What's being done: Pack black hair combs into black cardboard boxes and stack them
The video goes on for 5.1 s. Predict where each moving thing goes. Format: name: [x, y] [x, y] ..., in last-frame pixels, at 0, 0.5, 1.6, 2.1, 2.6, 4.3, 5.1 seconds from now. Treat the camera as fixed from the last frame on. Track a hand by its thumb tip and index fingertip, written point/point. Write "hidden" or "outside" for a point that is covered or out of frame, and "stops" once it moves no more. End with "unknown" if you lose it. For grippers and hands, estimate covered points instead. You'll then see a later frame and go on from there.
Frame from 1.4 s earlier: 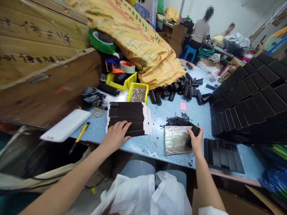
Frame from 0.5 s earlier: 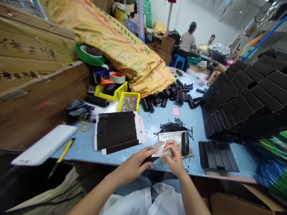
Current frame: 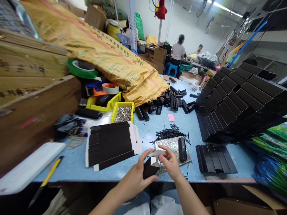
black folding comb: [182, 149] [182, 149] [166, 155] [138, 155] hidden hidden hidden
black cardboard box: [152, 166] [154, 164] [149, 155] [137, 158] [142, 153] [232, 161] [222, 158]
left hand: [153, 175]/[153, 153] [158, 171]/[151, 141] [144, 151]/[146, 153] [143, 160]/[137, 145] [148, 158]/[146, 142] [121, 134]/[118, 129] [126, 113]/[127, 114]
right hand: [158, 159]/[155, 152] [156, 161]/[150, 154] [156, 166]/[166, 150] [158, 129]/[158, 131] [149, 150]/[149, 149] [232, 155]/[235, 155] [186, 127]/[185, 125]

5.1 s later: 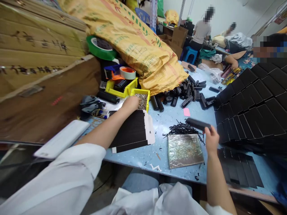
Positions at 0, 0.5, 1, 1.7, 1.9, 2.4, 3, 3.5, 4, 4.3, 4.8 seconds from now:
black folding comb: [199, 124] [194, 148] [191, 150] [192, 152] [192, 157] [192, 157] [192, 156] [184, 162] [159, 152] hidden hidden
black cardboard box: [131, 146] [131, 146] [131, 146] [129, 144] [148, 171] [162, 169] [151, 173] [164, 155] [159, 155] [162, 153] [163, 155]
left hand: [142, 101]/[142, 102] [174, 150]/[172, 146] [176, 154]/[171, 150] [136, 147]/[135, 141] [157, 160]/[160, 159] [160, 176]/[165, 164] [158, 161]/[155, 140] [159, 146]/[163, 149] [162, 157]/[158, 140] [165, 156]/[162, 137] [166, 158]/[164, 139]
right hand: [205, 127]/[204, 124] [212, 143]/[203, 143] [204, 141]/[199, 142] [190, 144]/[194, 137] [167, 157]/[166, 146] [174, 157]/[169, 149] [187, 156]/[177, 150] [170, 174]/[183, 156] [204, 132]/[205, 133] [195, 132]/[197, 126] [167, 149]/[164, 139]

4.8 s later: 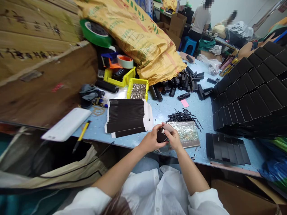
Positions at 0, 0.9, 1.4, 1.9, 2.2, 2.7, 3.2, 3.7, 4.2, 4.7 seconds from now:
black cardboard box: [162, 135] [243, 150] [238, 149] [238, 149] [238, 149] [238, 149] hidden hidden hidden hidden
black folding comb: [183, 96] [183, 96] [184, 96] [182, 124] [195, 136] [186, 129] [192, 131] [190, 135] stops
black cardboard box: hidden hidden hidden [130, 131] [130, 131] [130, 131] [128, 131] [149, 152] [162, 147] [157, 148]
left hand: [165, 141]/[163, 124] [140, 126]/[138, 115] [136, 98]/[137, 95] [140, 90]/[140, 91] [165, 117]/[165, 118] [174, 134]/[169, 131] [136, 131]/[135, 121] [158, 148]/[159, 145] [163, 154]/[165, 138] [165, 141]/[160, 122]
right hand: [166, 131]/[163, 124] [241, 149]/[249, 145] [186, 99]/[186, 92] [186, 126]/[188, 120] [200, 132]/[198, 129] [196, 123]/[193, 123] [189, 127]/[191, 124] [159, 141]/[159, 134] [168, 137]/[165, 129] [177, 141]/[171, 132]

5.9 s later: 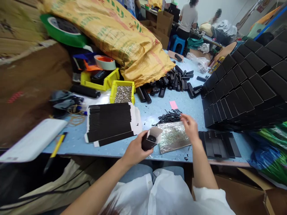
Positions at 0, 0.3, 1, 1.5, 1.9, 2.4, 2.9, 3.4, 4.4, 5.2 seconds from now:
black cardboard box: [149, 141] [148, 137] [148, 138] [149, 139] [151, 137] [221, 143] [218, 145] stops
black folding comb: hidden hidden hidden hidden hidden hidden [161, 93] [183, 127] [174, 136] [179, 134]
black cardboard box: hidden hidden hidden hidden hidden hidden hidden hidden [115, 139] [120, 146]
left hand: [152, 147]/[149, 131] [154, 142]/[147, 129] [153, 142]/[148, 127] [154, 144]/[154, 132] [156, 142]/[148, 121] [125, 129]/[123, 121] [125, 98]/[125, 99] [144, 113]/[143, 113] [161, 143]/[157, 143] [133, 138]/[134, 136]
right hand: [178, 126]/[178, 123] [193, 123]/[193, 123] [189, 121]/[189, 120] [157, 132]/[156, 123] [150, 141]/[148, 130] [217, 142]/[224, 135] [158, 96]/[160, 91] [183, 125]/[184, 119] [184, 127]/[181, 129] [169, 136]/[168, 128]

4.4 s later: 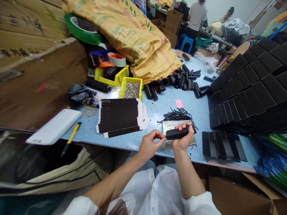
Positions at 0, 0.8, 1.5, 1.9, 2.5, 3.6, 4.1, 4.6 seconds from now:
black folding comb: [178, 133] [184, 132] [185, 135] [185, 135] [185, 135] [168, 143] [160, 135] hidden
black cardboard box: [124, 131] [128, 138] [150, 147] [160, 149] [162, 144] [158, 143] [159, 137] [159, 136]
left hand: [166, 138]/[162, 139] [140, 132]/[140, 130] [154, 156]/[154, 134] [162, 162]/[164, 142] [167, 151]/[165, 123] [164, 147]/[158, 130] [162, 140]/[160, 122] [161, 141]/[161, 126]
right hand: [190, 125]/[186, 126] [174, 132]/[174, 125] [158, 148]/[160, 148] [165, 139]/[163, 128] [167, 140]/[163, 133] [173, 141]/[174, 130] [190, 124]/[191, 120] [168, 131]/[167, 130]

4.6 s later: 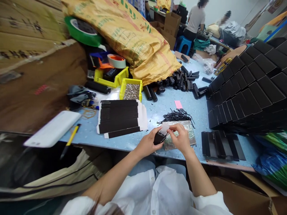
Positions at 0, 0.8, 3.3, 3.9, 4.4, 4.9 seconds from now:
black cardboard box: [160, 137] [165, 142] hidden hidden hidden hidden
black folding comb: hidden hidden hidden [177, 106] [179, 132] [180, 129]
left hand: [162, 142]/[161, 127] [164, 137]/[159, 122] [141, 141]/[146, 139] [136, 92]/[137, 91] [137, 95]/[137, 96] [165, 135]/[164, 134]
right hand: [169, 131]/[168, 130] [160, 152]/[175, 129] [178, 89]/[178, 84] [175, 108]/[178, 103] [173, 133]/[174, 130] [185, 123]/[184, 122]

